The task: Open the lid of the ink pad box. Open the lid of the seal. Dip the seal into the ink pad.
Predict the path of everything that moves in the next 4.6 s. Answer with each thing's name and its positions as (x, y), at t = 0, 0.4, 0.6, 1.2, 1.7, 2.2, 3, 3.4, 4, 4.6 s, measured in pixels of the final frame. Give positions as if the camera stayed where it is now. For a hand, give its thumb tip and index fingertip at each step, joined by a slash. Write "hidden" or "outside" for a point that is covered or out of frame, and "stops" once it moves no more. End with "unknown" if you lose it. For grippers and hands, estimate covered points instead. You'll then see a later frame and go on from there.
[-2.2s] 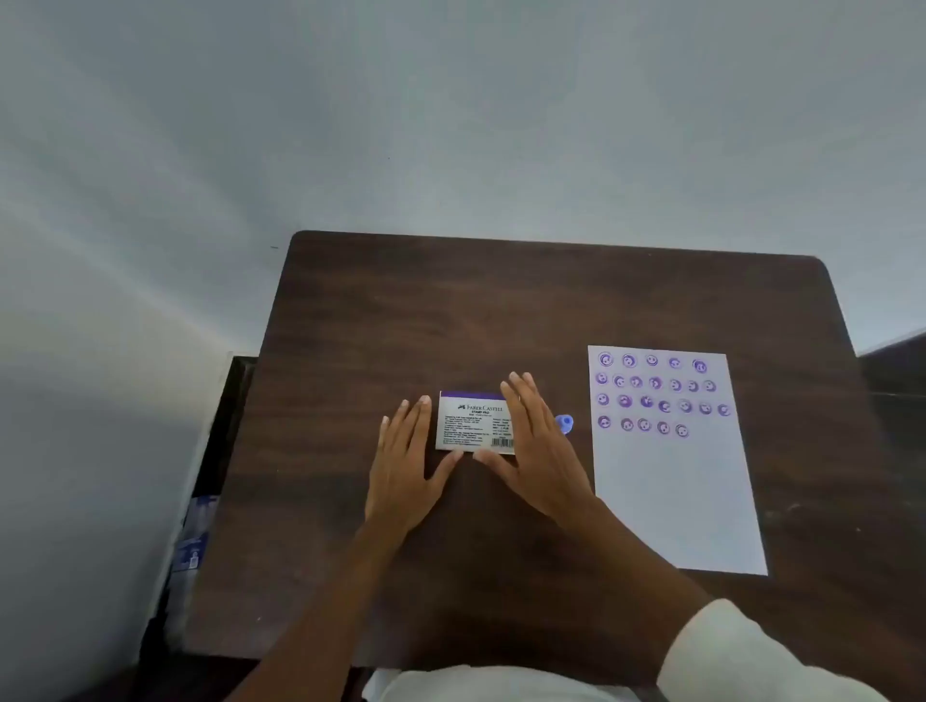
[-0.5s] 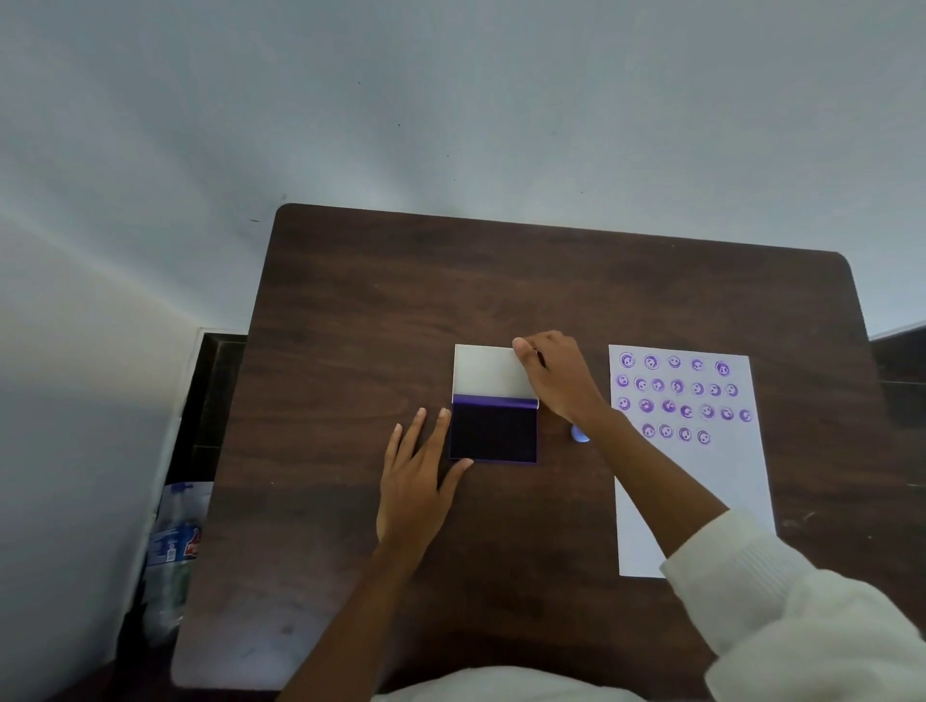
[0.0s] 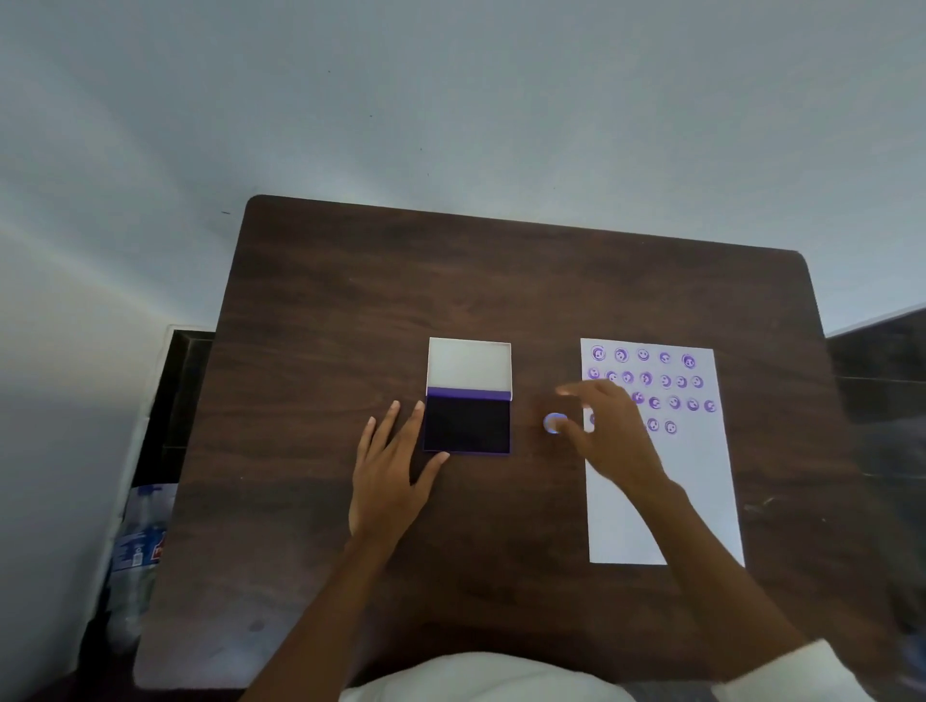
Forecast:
small blue seal stamp: (557, 421) (561, 421) (564, 422) (571, 440) (602, 436) (601, 434) (502, 440) stops
left hand: (441, 449)/(414, 403) (450, 451)/(416, 399) (498, 433)/(489, 402) (555, 441)/(548, 422) (565, 413)/(553, 402) (555, 427)/(543, 401) (457, 454)/(418, 398) stops
right hand: (552, 418)/(562, 396) (553, 424)/(556, 417) (558, 421)/(559, 414) (564, 439)/(561, 427) (606, 440)/(600, 426) (606, 435)/(605, 425) (500, 449)/(500, 427) (493, 450)/(481, 452) (497, 457)/(488, 438) (498, 444)/(486, 451)

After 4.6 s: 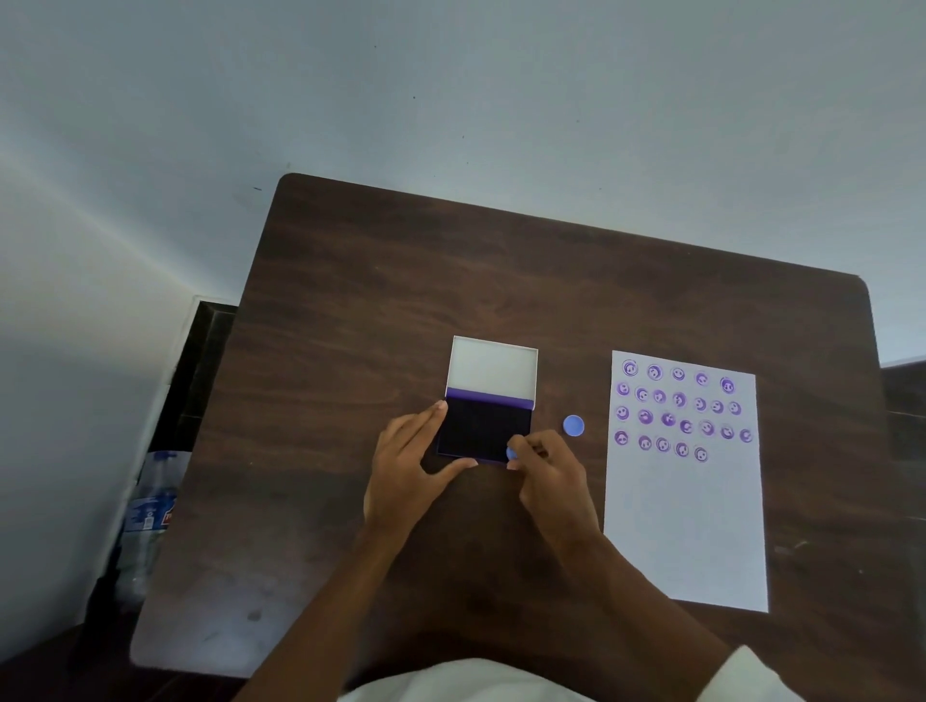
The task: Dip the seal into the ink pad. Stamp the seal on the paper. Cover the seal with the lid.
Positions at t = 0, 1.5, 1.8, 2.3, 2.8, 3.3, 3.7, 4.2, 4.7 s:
small blue seal stamp: (514, 452) (743, 460) (732, 458) (728, 455) (727, 456) (883, 455) (705, 455) (590, 424) (582, 423)
left hand: (472, 458)/(438, 405) (627, 530)/(616, 481) (628, 531)/(615, 481) (633, 533)/(618, 482) (632, 533)/(619, 483) (635, 528)/(623, 482) (559, 453)/(552, 425) (568, 441)/(552, 403) (571, 434)/(555, 397)
right hand: (516, 456)/(503, 463) (731, 466)/(739, 451) (718, 467)/(726, 451) (728, 467)/(719, 453) (709, 467)/(721, 452) (871, 452)/(875, 441) (693, 449)/(698, 438) (585, 426)/(587, 412) (576, 430)/(578, 415)

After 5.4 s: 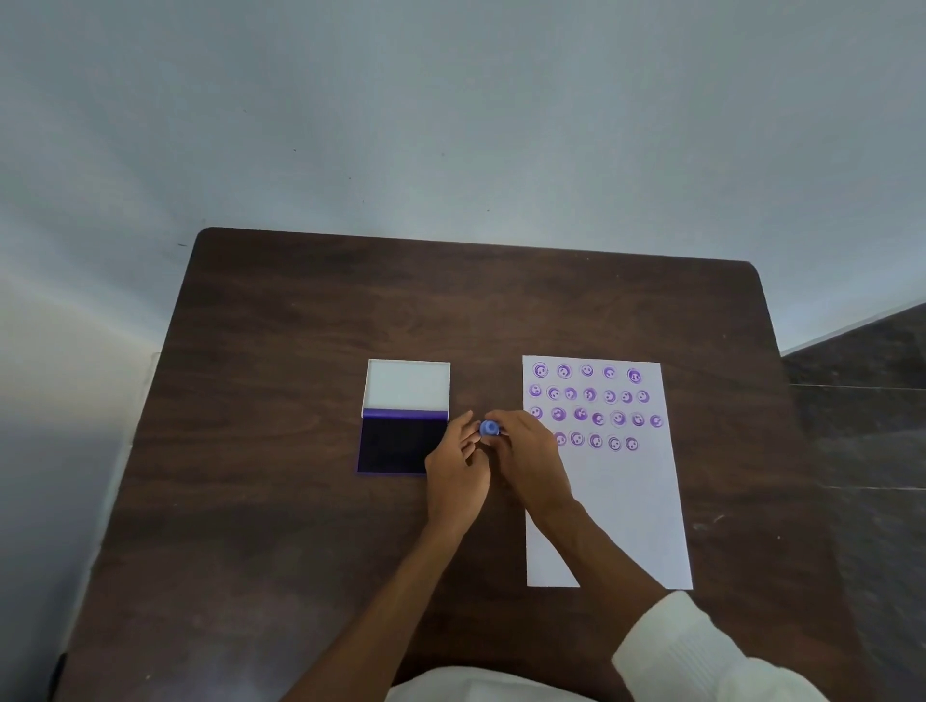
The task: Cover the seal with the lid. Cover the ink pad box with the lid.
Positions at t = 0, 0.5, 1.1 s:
left hand: (478, 440)/(469, 411) (370, 406)/(374, 384) (357, 384)/(353, 368)
right hand: (485, 443)/(492, 423) (474, 415)/(476, 383) (440, 422)/(454, 376)

